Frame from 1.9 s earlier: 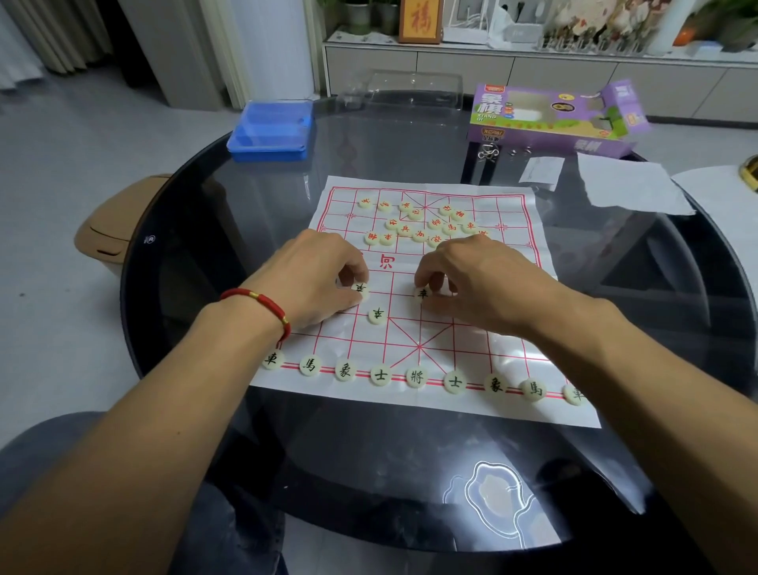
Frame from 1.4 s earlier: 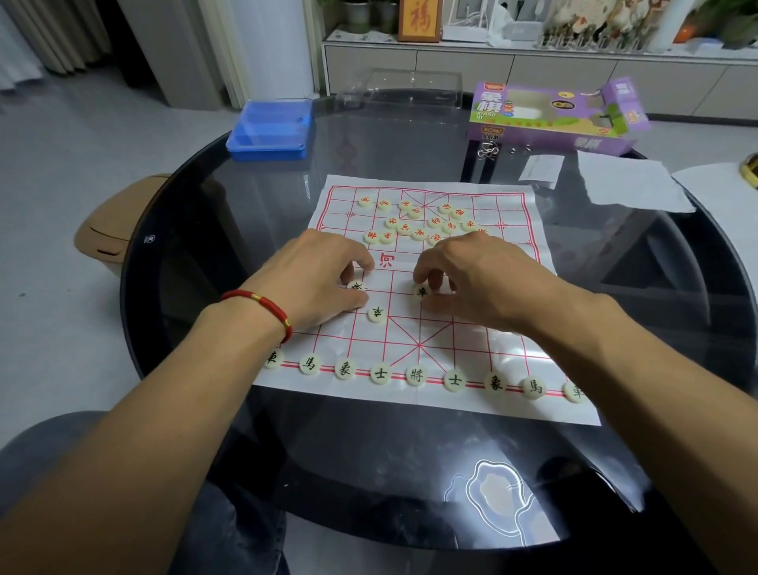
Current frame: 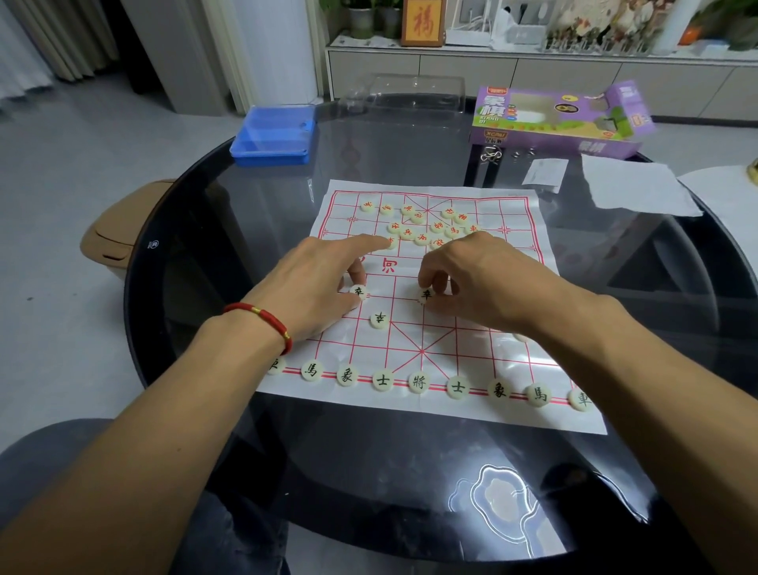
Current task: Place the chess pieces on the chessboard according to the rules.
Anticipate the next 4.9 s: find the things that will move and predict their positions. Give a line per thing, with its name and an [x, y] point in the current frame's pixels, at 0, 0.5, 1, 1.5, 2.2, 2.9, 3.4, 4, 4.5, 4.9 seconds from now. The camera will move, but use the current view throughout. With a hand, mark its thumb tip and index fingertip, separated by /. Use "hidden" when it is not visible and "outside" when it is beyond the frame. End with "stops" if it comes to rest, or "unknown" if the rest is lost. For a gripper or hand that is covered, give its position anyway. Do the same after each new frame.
black soldier chess piece: [379, 320] [379, 320] [379, 320] [379, 320] [379, 320] [354, 265] [297, 280] [302, 289] stops
left hand: [364, 295]/[388, 230] [366, 295]/[390, 231] [366, 293]/[393, 233] [368, 294]/[392, 234] [368, 293]/[392, 231] [337, 253]/[342, 243] [296, 264]/[305, 261] [301, 272]/[310, 262] [309, 285]/[325, 247] [311, 275]/[321, 231]
right hand: [428, 294]/[417, 276] [427, 295]/[416, 277] [433, 293]/[415, 278] [425, 298]/[415, 279] [416, 289]/[415, 270] [347, 269]/[346, 248] [354, 245]/[353, 242] [464, 273]/[444, 255] [481, 268]/[462, 255] [496, 249]/[476, 226]

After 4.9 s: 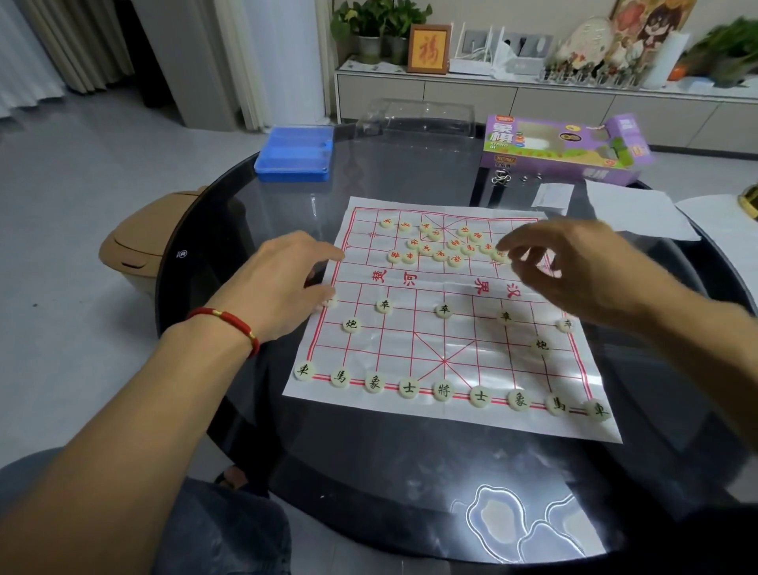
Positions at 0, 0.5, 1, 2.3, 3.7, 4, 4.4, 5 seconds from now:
red chariot chess piece: [487, 248] [518, 237] [549, 227] [548, 216] [540, 221] [542, 221] hidden hidden
left hand: [340, 286]/[349, 245] [432, 246]/[444, 229] [459, 233]/[478, 215] [411, 218]/[429, 212] [406, 220]/[426, 215] [406, 221]/[427, 215] [406, 221]/[426, 214] [415, 220]/[421, 215]
right hand: [515, 266]/[496, 244] [512, 242]/[509, 231] [546, 230]/[546, 224] [555, 215]/[550, 212] [553, 214]/[542, 210] [552, 216]/[544, 212] [508, 221]/[504, 213] [466, 248]/[463, 233]

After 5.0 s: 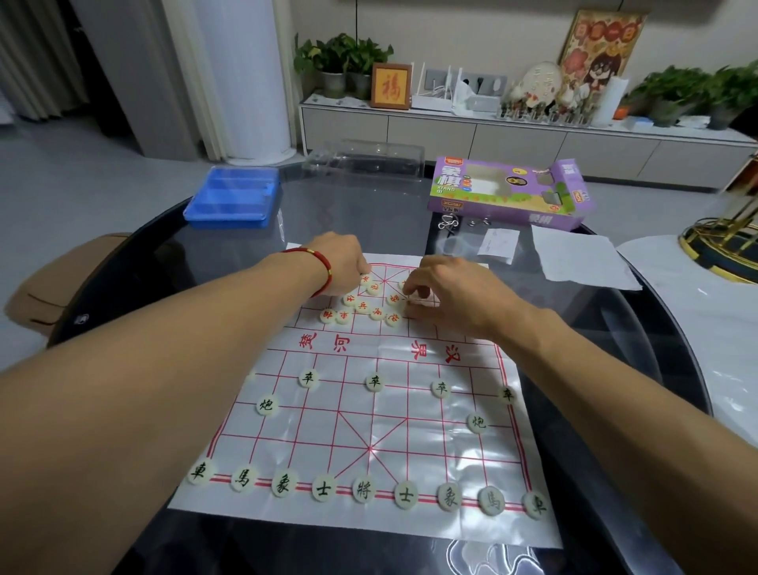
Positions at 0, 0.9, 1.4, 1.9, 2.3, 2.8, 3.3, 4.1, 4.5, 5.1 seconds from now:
red horse chess piece: [409, 301] [460, 271] [460, 270] [457, 271] hidden hidden hidden hidden hidden hidden
red elephant chess piece: [418, 290] [418, 290] [418, 290] [418, 290] [419, 290] [437, 264] [428, 265] hidden hidden hidden
red advisor chess piece: [405, 285] [405, 285] [405, 285] [405, 285] [405, 285] [405, 285] [405, 285] [405, 285] [406, 283] [407, 265]
right hand: [405, 304]/[404, 286] [470, 260]/[459, 249] [458, 271]/[458, 252] [460, 271]/[455, 257] [418, 278]/[420, 264] [440, 266]/[431, 254] [427, 268]/[420, 254] [424, 268]/[417, 249] [406, 277]/[398, 267] [411, 267]/[399, 252]

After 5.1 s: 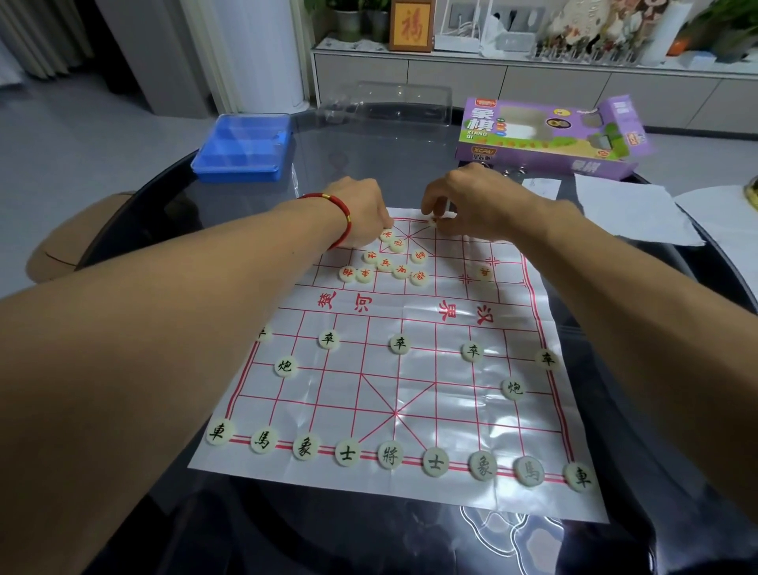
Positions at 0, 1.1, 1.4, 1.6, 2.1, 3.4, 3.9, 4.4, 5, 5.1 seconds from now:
red general chess piece: [419, 256] [424, 218] [414, 218] [412, 218] hidden hidden hidden hidden [405, 218] [405, 218]
red advisor chess piece: [372, 256] [372, 256] [372, 256] [372, 256] [372, 256] [364, 251] [377, 215] stops
left hand: [375, 221]/[381, 214] [339, 198]/[367, 185] [287, 226]/[316, 217] [277, 230]/[301, 223] [282, 227]/[299, 227] stops
right hand: [438, 222]/[424, 206] [422, 220]/[421, 208] [409, 218]/[412, 206] [404, 221]/[410, 208] [398, 217]/[391, 212] [363, 246]/[356, 240] [374, 210]/[382, 205] [385, 216]/[374, 208] [378, 197]/[373, 189] [379, 197]/[373, 193]

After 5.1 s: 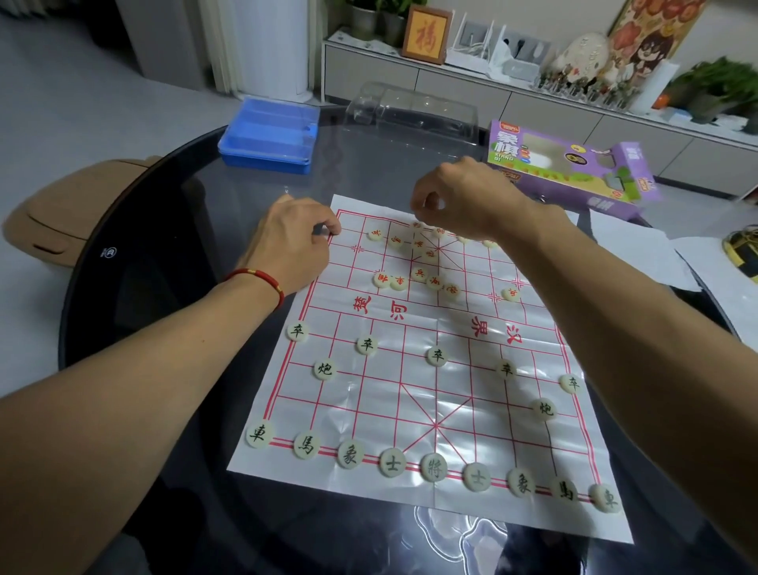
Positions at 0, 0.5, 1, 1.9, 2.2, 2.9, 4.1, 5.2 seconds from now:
red elephant chess piece: [380, 279] [380, 279] [380, 279] [398, 200] [393, 218] hidden [392, 220] [392, 220]
red horse chess piece: [375, 234] [375, 234] [375, 234] [375, 234] [375, 234] [378, 231] [365, 214] [365, 214]
right hand: [418, 207]/[411, 202] [438, 245]/[431, 236] [413, 260]/[405, 247] [398, 199]/[394, 188] [390, 223]/[386, 211] [390, 224]/[383, 214] [375, 205]/[369, 199] [451, 277]/[443, 261]

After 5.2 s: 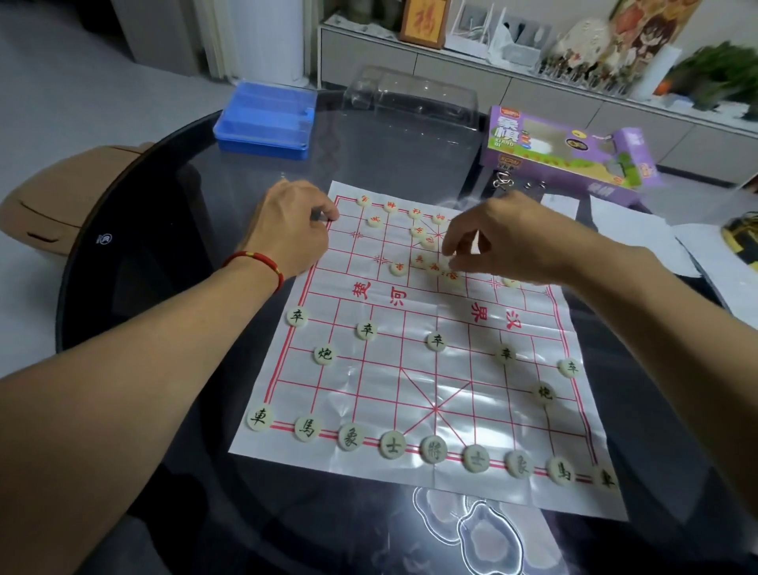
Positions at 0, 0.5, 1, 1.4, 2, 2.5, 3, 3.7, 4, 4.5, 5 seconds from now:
red cannon chess piece: [451, 274] [463, 247] [524, 261] [522, 265] [520, 265] hidden hidden hidden hidden hidden hidden
red cannon chess piece: [429, 242] [429, 242] [429, 242] [429, 242] [429, 242] [429, 242] [429, 242] [358, 230] stops
red chariot chess piece: [398, 268] [398, 268] [398, 268] [398, 268] [398, 268] [398, 268] [398, 268] [398, 268] [398, 268] [398, 268] [375, 217]
right hand: [451, 263]/[442, 247] [467, 250]/[460, 233] [526, 261]/[525, 248] [530, 265]/[524, 253] [526, 267]/[517, 254] [487, 249]/[476, 240] [446, 245]/[445, 232] [353, 235]/[353, 222] [362, 233]/[361, 215] [417, 234]/[413, 226] [380, 217]/[374, 205]

